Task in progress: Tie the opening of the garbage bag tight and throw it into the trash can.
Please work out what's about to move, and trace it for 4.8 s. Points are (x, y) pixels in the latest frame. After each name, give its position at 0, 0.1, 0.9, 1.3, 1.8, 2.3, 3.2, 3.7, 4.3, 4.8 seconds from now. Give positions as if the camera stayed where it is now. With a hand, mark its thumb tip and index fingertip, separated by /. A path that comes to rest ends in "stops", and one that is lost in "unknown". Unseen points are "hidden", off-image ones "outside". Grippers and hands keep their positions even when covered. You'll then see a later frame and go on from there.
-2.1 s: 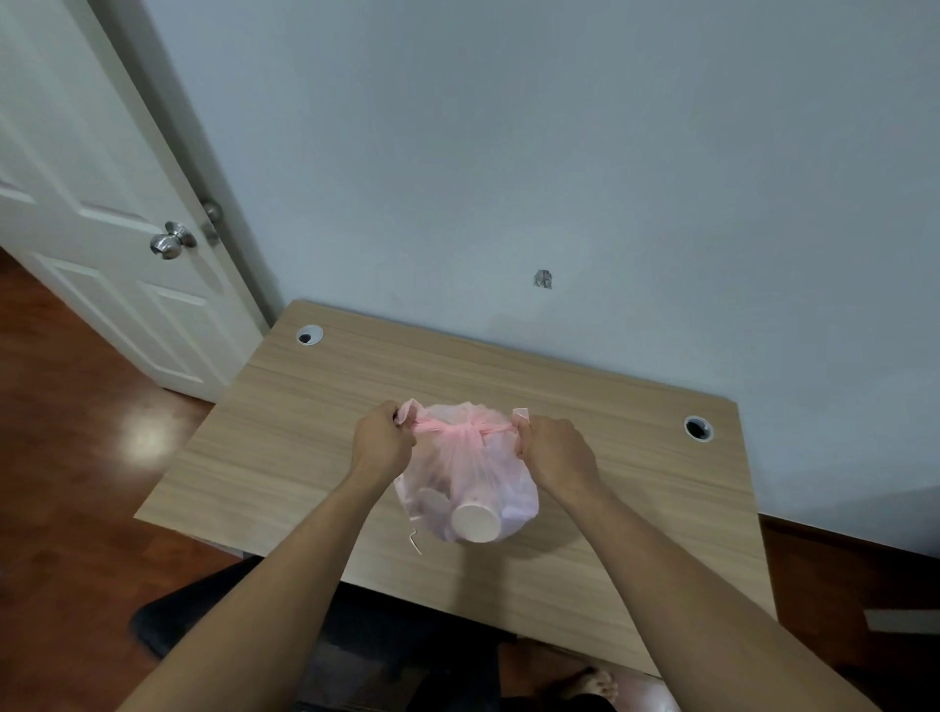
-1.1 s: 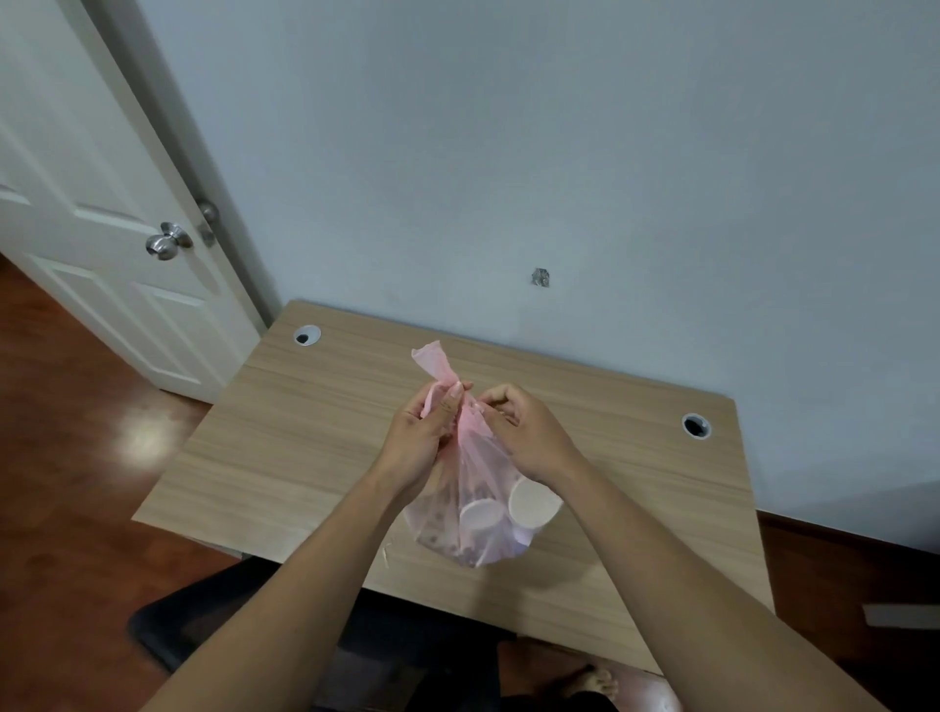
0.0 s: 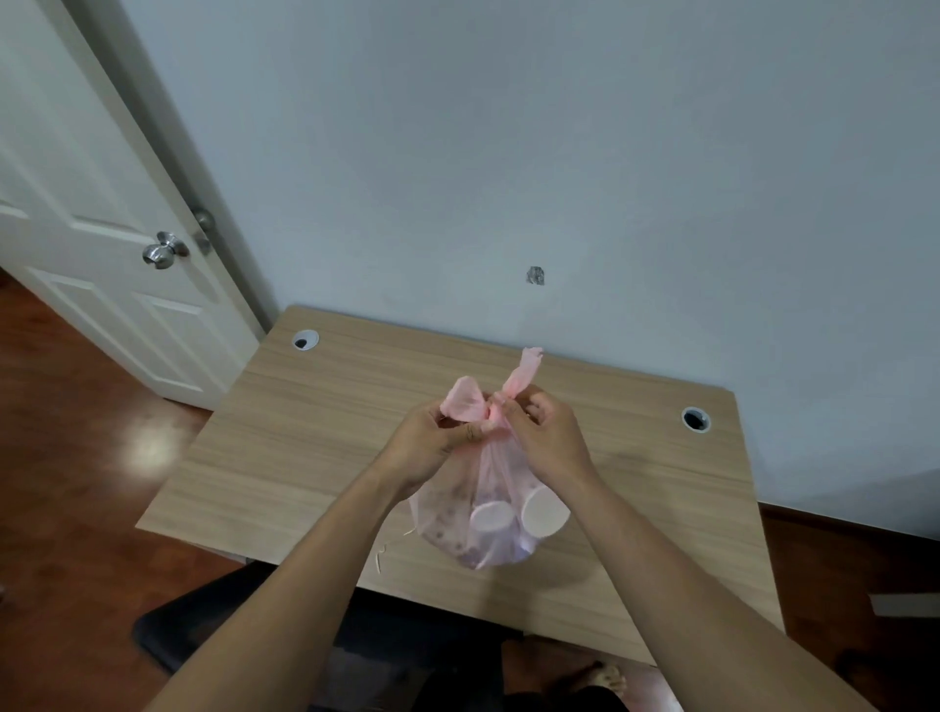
pink plastic garbage bag: (488, 487) (489, 482) (499, 452) (500, 464) (498, 470) (499, 466) (473, 507) (485, 507) (494, 496) (482, 516)
left hand: (493, 426)/(496, 413) (489, 413)/(491, 409) (470, 380)/(485, 394) (484, 392)/(488, 387) (483, 396)/(501, 418) (485, 397)/(479, 397) (473, 411)/(479, 426) (468, 440)/(477, 443) (490, 439)/(476, 443) (464, 439)/(473, 442)
right hand: (500, 394)/(495, 402) (502, 392)/(495, 404) (513, 381)/(504, 376) (517, 378)/(516, 389) (516, 385)/(507, 396) (524, 389)/(517, 408) (475, 436)/(476, 396) (475, 437)/(468, 407) (494, 426)/(511, 427) (490, 400)/(489, 459)

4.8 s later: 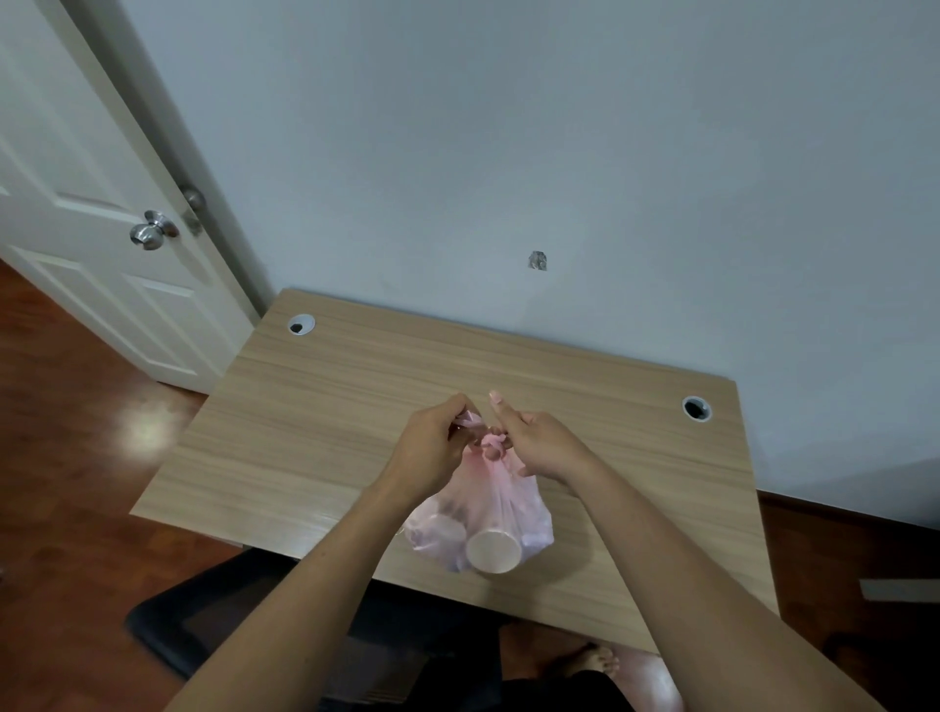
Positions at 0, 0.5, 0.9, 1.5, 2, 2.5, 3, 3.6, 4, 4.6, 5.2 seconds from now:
pink plastic garbage bag: (482, 508) (484, 515) (477, 520) (482, 513) (476, 468) (460, 503) (464, 501) (456, 493) (461, 504) (450, 543) outside
left hand: (464, 429)/(473, 433) (470, 437)/(474, 440) (477, 435)/(473, 445) (486, 440)/(477, 456) (461, 437)/(456, 450) (452, 438)/(443, 447) (460, 445)/(464, 456) (430, 463)/(424, 472) (434, 492)/(445, 468) (401, 528)/(407, 496) outside
right hand: (491, 390)/(489, 450) (467, 429)/(477, 462) (480, 443)/(489, 447) (511, 433)/(500, 446) (502, 432)/(483, 453) (454, 444)/(474, 430) (475, 443)/(486, 453) (502, 471)/(503, 474) (494, 473)/(488, 474) (458, 489)/(445, 491) outside

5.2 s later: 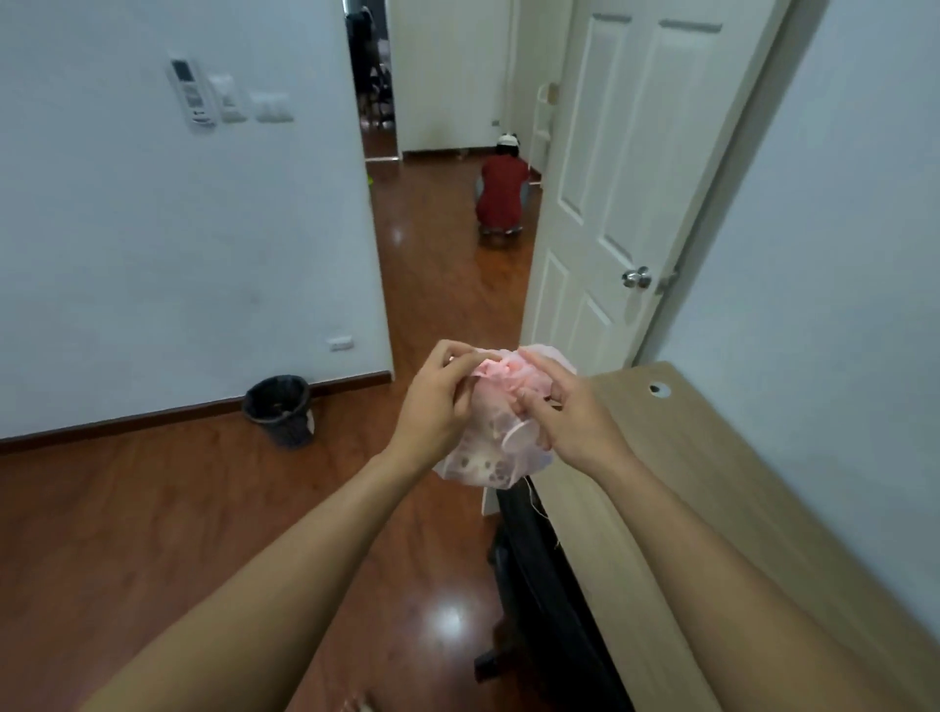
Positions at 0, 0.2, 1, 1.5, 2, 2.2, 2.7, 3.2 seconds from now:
pink plastic garbage bag: (499, 420) (406, 393) (266, 344) (254, 307) (212, 302) (205, 302) (224, 323) (247, 334)
left hand: (474, 379)/(500, 361) (381, 351)/(405, 335) (243, 309)/(255, 308) (232, 289)/(233, 290) (192, 300)/(196, 300) (186, 301)/(191, 301) (209, 324)/(214, 326) (230, 339)/(232, 342)
right hand: (523, 391)/(517, 352) (433, 360)/(430, 361) (284, 311)/(283, 312) (263, 286)/(267, 289) (225, 294)/(227, 294) (221, 295)/(222, 297) (239, 317)/(238, 320) (259, 332)/(257, 331)

